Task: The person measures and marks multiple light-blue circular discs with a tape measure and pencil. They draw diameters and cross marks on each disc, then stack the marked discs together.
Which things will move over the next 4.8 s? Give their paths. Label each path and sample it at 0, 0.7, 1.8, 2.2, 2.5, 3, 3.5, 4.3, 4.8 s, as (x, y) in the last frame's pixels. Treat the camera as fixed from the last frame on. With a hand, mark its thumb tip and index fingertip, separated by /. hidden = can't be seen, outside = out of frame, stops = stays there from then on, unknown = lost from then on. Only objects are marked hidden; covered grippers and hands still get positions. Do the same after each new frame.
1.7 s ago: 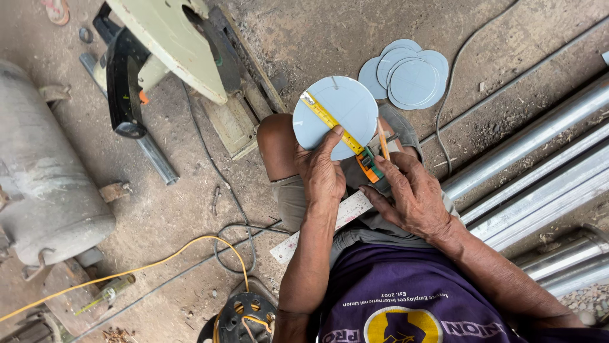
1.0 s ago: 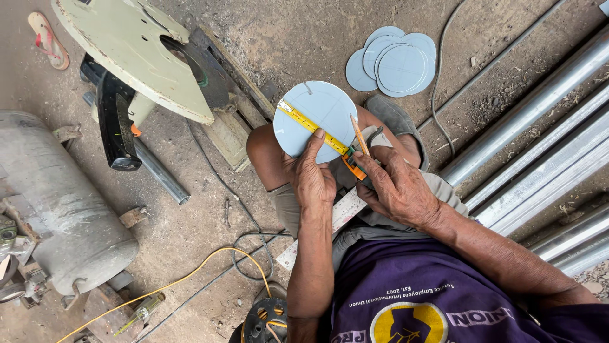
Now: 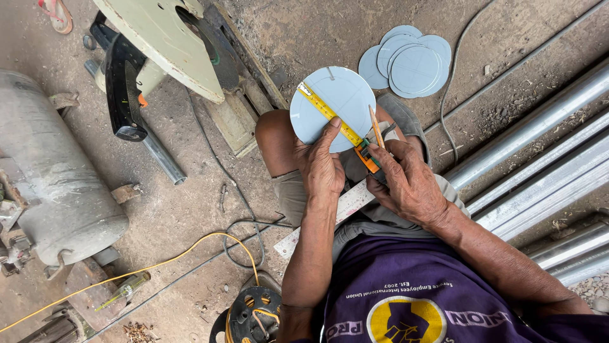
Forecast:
orange and green tape measure with yellow blade: (366, 155) (365, 155) (368, 154) (368, 153) (368, 154) (372, 161) (368, 161) (370, 168) (375, 167)
orange pencil: (377, 131) (375, 132) (376, 133) (375, 131) (375, 130) (391, 142) (383, 162) (345, 119) (378, 149)
left hand: (337, 123)/(321, 114) (337, 125)/(323, 117) (339, 125)/(325, 115) (340, 125)/(326, 115) (339, 125)/(326, 115) (337, 128)/(326, 120) (339, 131)/(334, 126) (341, 134)/(333, 128) (344, 133)/(332, 127)
right hand: (372, 179)/(373, 146) (374, 176)/(372, 147) (375, 176)/(373, 147) (374, 176)/(374, 145) (376, 176)/(374, 145) (376, 191)/(387, 155) (384, 172)/(374, 153) (356, 142)/(348, 127) (392, 160)/(379, 154)

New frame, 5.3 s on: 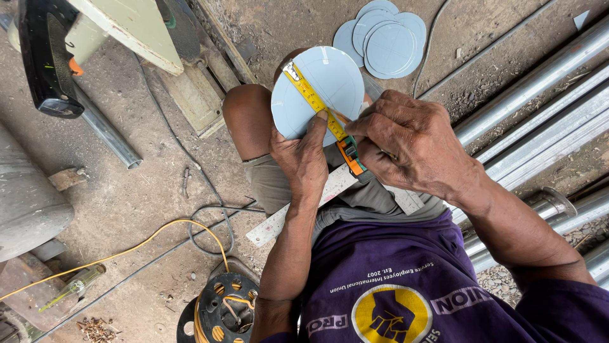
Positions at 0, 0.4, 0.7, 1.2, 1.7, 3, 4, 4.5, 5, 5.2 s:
light-blue disc: (318, 95) (319, 95) (320, 95) (319, 95) (323, 94) (323, 95) (320, 97) (318, 95) (304, 100) (304, 104)
orange pencil: (350, 124) (356, 129) (364, 135) (352, 82) (358, 107) (354, 108) (363, 128) (360, 138) (357, 140) (400, 65)
left hand: (323, 118)/(314, 115) (324, 117)/(312, 111) (324, 118)/(313, 112) (326, 116)/(312, 106) (328, 117)/(314, 103) (326, 118)/(313, 109) (323, 118)/(313, 110) (321, 115)/(310, 106) (312, 117)/(301, 107) (310, 117)/(295, 107)
right hand: (368, 144)/(356, 131) (371, 149)/(362, 138) (375, 148)/(362, 136) (356, 81)/(354, 93) (360, 114)/(356, 101) (361, 125)/(355, 113) (373, 145)/(367, 133) (371, 156)/(367, 141) (358, 174)/(354, 148) (366, 134)/(379, 90)

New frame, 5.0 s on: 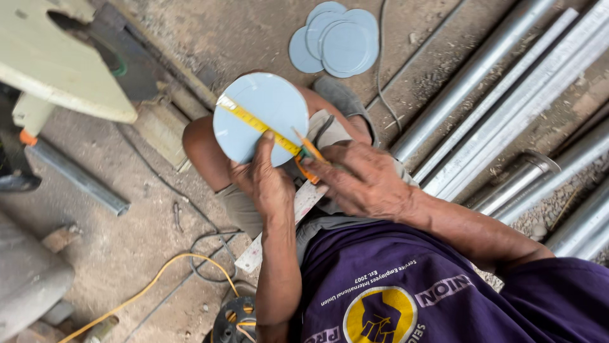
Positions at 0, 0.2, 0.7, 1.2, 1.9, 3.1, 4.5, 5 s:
light-blue disc: (261, 119) (261, 123) (333, 88) (376, 51) (341, 52) stops
orange and green tape measure with yellow blade: (307, 164) (313, 173) (353, 158) (309, 173) (212, 197) (170, 157) (178, 162) (178, 162)
orange pencil: (313, 151) (332, 73) (344, 37) (350, 25) (358, 12) (329, 45) (346, 81) (187, 180)
metal try square: (303, 202) (303, 202) (303, 202) (303, 202) (303, 202) (303, 202) (160, 150) (180, 150)
left hand: (269, 136)/(257, 128) (267, 136)/(251, 128) (333, 130)/(305, 113) (264, 148)/(293, 136) (200, 192)/(195, 175) (167, 150)/(155, 147) (172, 148)/(164, 154) (209, 181)/(222, 150)
right hand: (322, 184)/(311, 159) (315, 146)/(321, 100) (369, 74)/(364, 76) (401, 31)/(397, 38) (354, 52)/(362, 32) (325, 90)/(337, 60) (325, 124)/(334, 93) (237, 176)/(230, 177)

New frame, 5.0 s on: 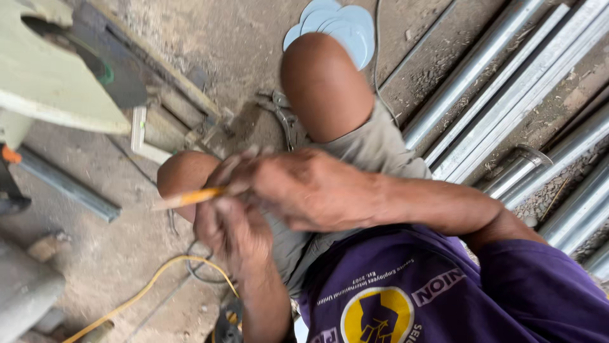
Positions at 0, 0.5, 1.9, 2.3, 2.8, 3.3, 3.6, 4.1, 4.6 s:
orange pencil: (198, 196) (238, 63) (272, 59) (277, 66) (284, 53) (282, 41) (281, 47) (280, 54) (263, 29)
stack of light-blue discs: (329, 24) (329, 24) (329, 24) (311, 38) (308, 37) (306, 34) (304, 32) (304, 51) (304, 31)
left hand: (220, 196)/(231, 161) (243, 47)/(250, 61) (275, 52)/(272, 58) (280, 59)/(279, 65) (287, 48)/(285, 51) (286, 33)/(285, 37) (294, 38)/(291, 47) (285, 40)/(292, 55) (266, 21)/(279, 26)
right hand: (250, 190)/(244, 192) outside (325, 48)/(323, 14) (328, 35)/(348, 14) (327, 57)/(337, 29) (321, 53)/(333, 25) (317, 54)/(318, 34) (320, 65)/(322, 56) (325, 42)/(330, 39)

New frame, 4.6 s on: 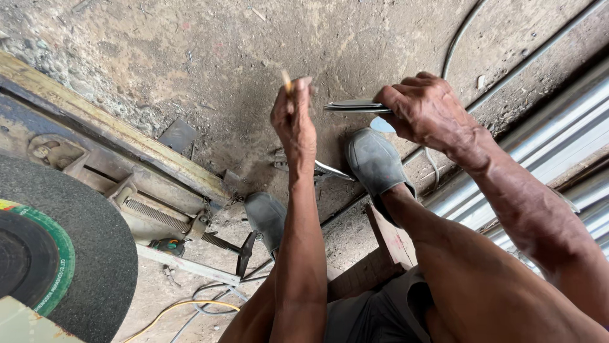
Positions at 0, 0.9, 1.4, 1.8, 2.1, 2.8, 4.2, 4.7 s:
light-blue disc: (383, 125) (421, 121) (406, 112) (386, 114) hidden hidden hidden hidden
orange pencil: (287, 84) (405, 125) (373, 108) (340, 102) (327, 123) hidden (240, 303) outside
stack of light-blue discs: (360, 106) (383, 92) (389, 89) (377, 104) (378, 115) (360, 98) (469, 196) outside
left hand: (297, 78)/(310, 73) (405, 124)/(392, 98) (384, 103)/(374, 106) (360, 96)/(344, 84) (341, 104)/(339, 94) outside (248, 305)/(269, 309) outside
right hand: (379, 104)/(389, 103) (393, 96)/(403, 77) (397, 111)/(401, 79) (388, 110)/(398, 102) (399, 121)/(401, 121) (370, 100)/(368, 89) (502, 195)/(457, 130) unknown

